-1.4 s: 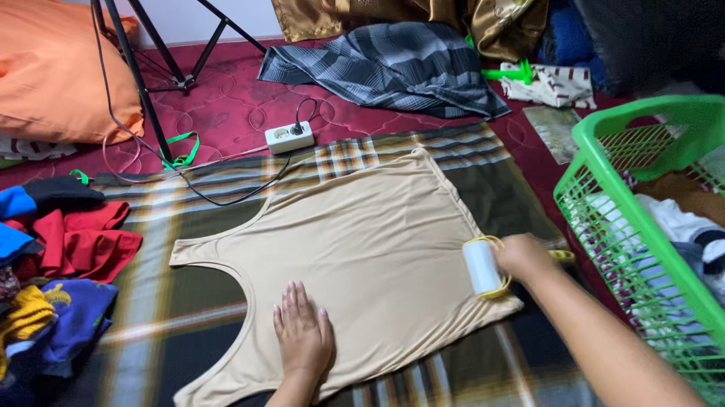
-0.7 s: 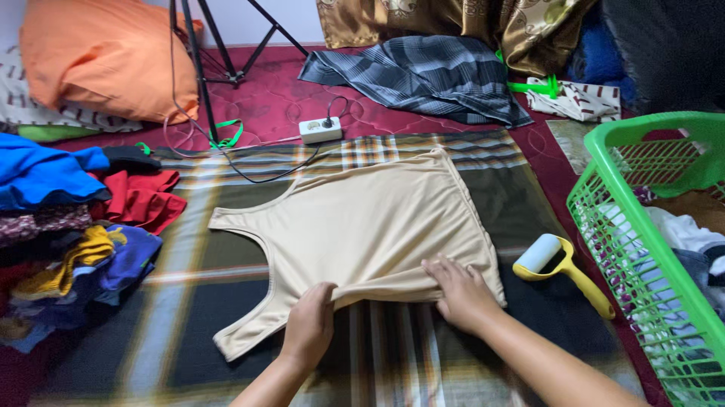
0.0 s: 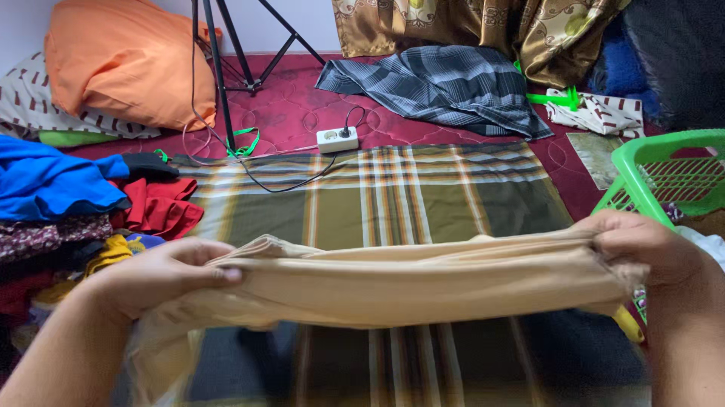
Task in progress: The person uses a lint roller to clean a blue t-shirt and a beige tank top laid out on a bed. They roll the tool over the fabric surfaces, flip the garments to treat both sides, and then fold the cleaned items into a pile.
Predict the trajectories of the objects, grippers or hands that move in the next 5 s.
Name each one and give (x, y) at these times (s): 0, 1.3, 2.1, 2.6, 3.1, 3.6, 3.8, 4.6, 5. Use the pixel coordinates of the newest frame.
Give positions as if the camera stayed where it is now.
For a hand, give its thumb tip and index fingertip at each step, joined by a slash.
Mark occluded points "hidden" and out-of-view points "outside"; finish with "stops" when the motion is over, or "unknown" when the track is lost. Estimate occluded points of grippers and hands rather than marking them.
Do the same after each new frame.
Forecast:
beige tank top: (391, 283) (381, 244) (382, 263) (371, 257) (360, 265) (355, 256) (355, 256) (355, 256) (378, 253)
lint roller with yellow handle: (626, 323) (626, 323) (565, 277) (266, 269) (304, 270) (264, 344) (414, 293) (447, 208) (260, 228)
left hand: (236, 275)/(255, 277) (269, 298)/(263, 293) (320, 358)/(328, 344) (243, 338)/(229, 317) (213, 352)/(208, 346) (280, 336)/(267, 305) (280, 337)/(269, 306) (274, 268)/(262, 267) (269, 213)/(254, 212)
right hand: (590, 250)/(549, 249) (508, 292)/(507, 280) (587, 277)/(617, 268) (338, 287)/(349, 294) (411, 291)/(412, 286) (340, 345)/(352, 352) (486, 298)/(502, 313) (506, 210)/(526, 222) (323, 266)/(333, 272)

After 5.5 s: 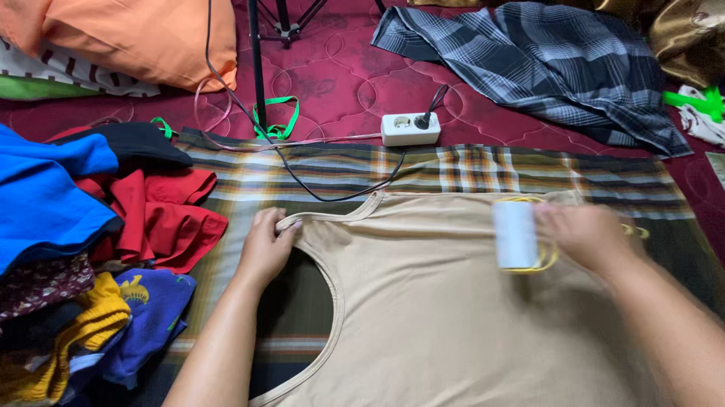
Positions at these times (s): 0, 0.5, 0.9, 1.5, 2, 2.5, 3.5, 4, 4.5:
beige tank top: (464, 311) (468, 304) (465, 308) (465, 308) (465, 308) (490, 318) (354, 333) outside outside
lint roller with yellow handle: (535, 235) (594, 234) (381, 355) outside (632, 375) outside (680, 385) stops
left hand: (297, 223)/(283, 213) (282, 234)/(268, 225) (363, 261)/(355, 231) (393, 322)/(378, 277) outside outside outside outside outside
right hand: (543, 213)/(547, 219) (579, 203)/(589, 215) (389, 319)/(402, 323) (504, 370)/(506, 369) (648, 364)/(656, 375) (714, 397)/outside (387, 346)/(367, 329) unknown

